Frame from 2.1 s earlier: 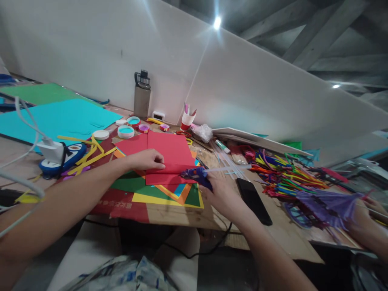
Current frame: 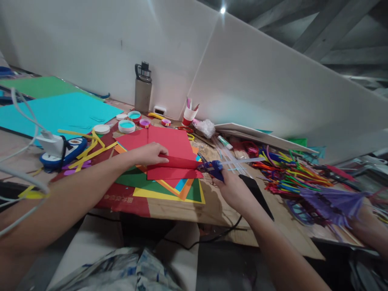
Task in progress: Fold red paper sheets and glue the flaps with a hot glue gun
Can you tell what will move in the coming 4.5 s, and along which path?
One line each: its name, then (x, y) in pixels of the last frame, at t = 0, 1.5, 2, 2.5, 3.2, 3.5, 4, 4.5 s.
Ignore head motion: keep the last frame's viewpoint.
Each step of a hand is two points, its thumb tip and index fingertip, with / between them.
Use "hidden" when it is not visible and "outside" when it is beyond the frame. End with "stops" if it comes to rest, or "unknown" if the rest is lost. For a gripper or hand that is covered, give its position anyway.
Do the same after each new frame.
blue hot glue gun: (213, 168) hidden (217, 169) (207, 166) (195, 165) (202, 166) (196, 164) (177, 159)
left hand: (168, 160)/(163, 162) (167, 161)/(161, 162) (166, 161)/(161, 162) (166, 160)/(161, 162) (165, 159)/(160, 161) (165, 159)/(160, 161) (162, 158)/(158, 160) (160, 158)/(156, 160)

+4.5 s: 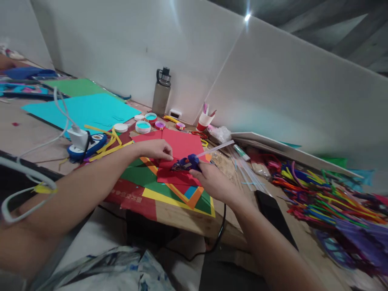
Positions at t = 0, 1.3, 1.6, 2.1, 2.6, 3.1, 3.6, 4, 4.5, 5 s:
blue hot glue gun: (189, 163) (182, 164) (181, 165) (183, 166) (186, 166) (193, 167) (197, 165) (195, 166) (203, 168) (212, 171)
right hand: (190, 169)/(190, 170) (183, 169)/(182, 168) (183, 170)/(182, 170) (187, 172)/(186, 173) (189, 171)/(190, 174) (196, 172)/(196, 176) (199, 170)/(200, 173) (198, 171)/(198, 175) (207, 173)/(209, 178) (216, 175)/(215, 179)

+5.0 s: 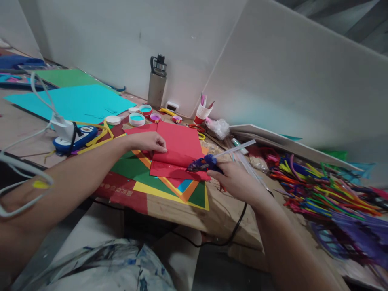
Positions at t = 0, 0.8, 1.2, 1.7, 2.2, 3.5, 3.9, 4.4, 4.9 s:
blue hot glue gun: (206, 164) (221, 167) (200, 163) (190, 159) (189, 159) (179, 161) (170, 158) (172, 157) (185, 159)
right hand: (210, 168)/(209, 173) (222, 171)/(226, 178) (202, 169)/(205, 174) (193, 164)/(194, 167) (192, 165)/(192, 167) (180, 167)/(181, 169) (173, 165)/(175, 166) (173, 163)/(175, 163) (187, 165)/(189, 168)

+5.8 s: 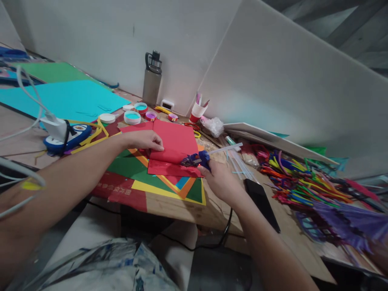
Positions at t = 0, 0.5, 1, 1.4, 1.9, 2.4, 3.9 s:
blue hot glue gun: (199, 160) (220, 165) (217, 165) (225, 170) (234, 151) (222, 152) (220, 154)
left hand: (163, 152)/(159, 153) (164, 152)/(158, 153) (164, 152)/(159, 152) (162, 153)/(158, 155) (165, 157)/(160, 161) (170, 158)/(164, 157) (167, 173)/(168, 145)
right hand: (201, 165)/(202, 170) (219, 169)/(219, 172) (218, 170)/(220, 174) (224, 174)/(225, 183) (234, 152)/(233, 154) (221, 149)/(223, 152) (177, 156)/(183, 145)

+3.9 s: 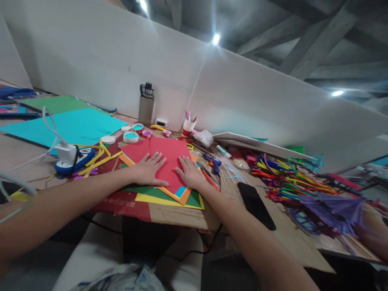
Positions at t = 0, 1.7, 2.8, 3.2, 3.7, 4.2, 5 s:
folded red paper: (171, 161) (172, 159) (174, 154) (174, 153) (172, 155) (171, 155) (168, 154)
blue hot glue gun: (213, 162) (213, 162) (213, 162) (213, 162) (213, 160) (219, 157) (192, 168)
left hand: (167, 185)/(166, 159) (165, 146)/(160, 146) (165, 170)/(167, 166) (162, 170)/(160, 170) stops
right hand: (175, 168)/(179, 158) (171, 169)/(174, 158) (176, 174)/(173, 168) (179, 172)/(178, 175) (213, 161)/(217, 165) (216, 163)/(216, 162) (195, 179)/(191, 165)

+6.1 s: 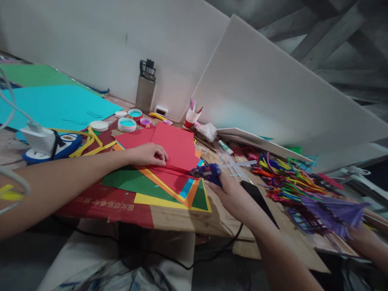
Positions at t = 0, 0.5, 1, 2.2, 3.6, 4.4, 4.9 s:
blue hot glue gun: (209, 172) (218, 173) (215, 172) (201, 170) (183, 164) (180, 163) (168, 159)
left hand: (165, 164)/(162, 166) (165, 164)/(163, 166) (165, 164)/(162, 166) (165, 165)/(162, 166) (159, 164)/(156, 165) (152, 162)/(150, 164) (148, 161)/(149, 162)
right hand: (210, 180)/(207, 173) (219, 181)/(221, 183) (217, 180)/(218, 181) (203, 177)/(205, 179) (187, 174)/(188, 173) (183, 173)/(184, 170) (171, 169)/(172, 165)

